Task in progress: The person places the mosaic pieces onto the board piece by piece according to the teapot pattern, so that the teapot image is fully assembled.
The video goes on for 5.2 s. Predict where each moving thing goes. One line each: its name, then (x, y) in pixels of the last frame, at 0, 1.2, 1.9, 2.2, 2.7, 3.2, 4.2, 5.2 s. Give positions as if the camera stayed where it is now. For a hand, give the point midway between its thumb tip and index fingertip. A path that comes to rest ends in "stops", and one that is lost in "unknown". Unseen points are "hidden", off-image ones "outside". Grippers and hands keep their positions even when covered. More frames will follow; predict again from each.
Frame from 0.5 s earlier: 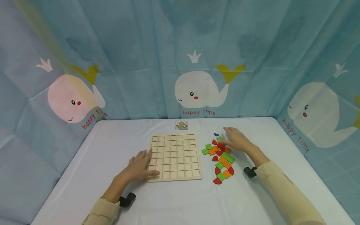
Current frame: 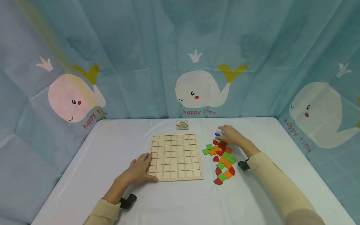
blue semicircle tile: (217, 134) (217, 134) (211, 134) (198, 133) (180, 134) (173, 137) stops
right hand: (214, 134) (213, 135) (209, 135) (195, 134) (177, 136) (169, 139) (170, 137) (216, 142)

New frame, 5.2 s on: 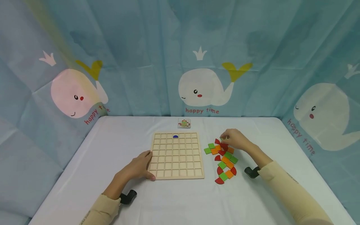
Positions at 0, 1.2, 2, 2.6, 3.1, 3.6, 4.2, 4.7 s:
orange square tile: (231, 151) (231, 150) (224, 145) (208, 141) (186, 138) (178, 140) stops
right hand: (218, 141) (229, 153) (222, 147) (205, 142) (183, 140) (174, 141) (172, 141) (179, 137)

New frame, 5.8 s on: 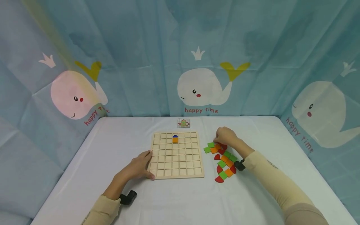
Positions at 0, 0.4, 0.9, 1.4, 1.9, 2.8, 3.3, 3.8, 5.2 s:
red quarter-circle tile: (215, 141) (215, 138) (214, 138) (207, 134) (199, 132) (184, 131) (174, 135) (169, 139) (169, 141)
right hand: (213, 143) (212, 142) (212, 140) (204, 136) (194, 134) (180, 134) (170, 137) (165, 142) (176, 134)

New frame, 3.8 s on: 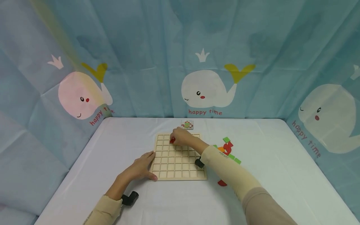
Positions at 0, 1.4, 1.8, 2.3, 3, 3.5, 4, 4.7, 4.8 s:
right hand: (168, 143) (179, 136) (197, 134) (217, 141) (228, 146) stops

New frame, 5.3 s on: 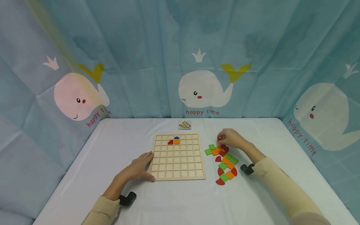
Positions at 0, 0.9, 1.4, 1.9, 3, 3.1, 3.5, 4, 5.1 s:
red quarter-circle tile: (222, 137) (196, 134) (189, 135) (185, 136) (183, 141) stops
right hand: (215, 142) (190, 138) (183, 139) (179, 139) (177, 142) (179, 140) (192, 134) (213, 136) (220, 140)

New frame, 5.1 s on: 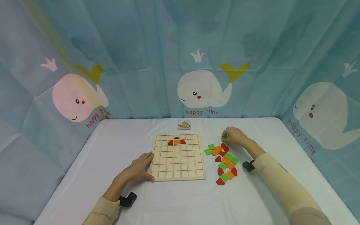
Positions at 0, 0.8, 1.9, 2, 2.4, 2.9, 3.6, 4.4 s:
green square tile: (224, 139) (209, 136) (185, 138) (183, 140) (175, 142) (170, 147) stops
right hand: (220, 140) (205, 137) (180, 140) (178, 140) (171, 144) (165, 148) (165, 149) (191, 142)

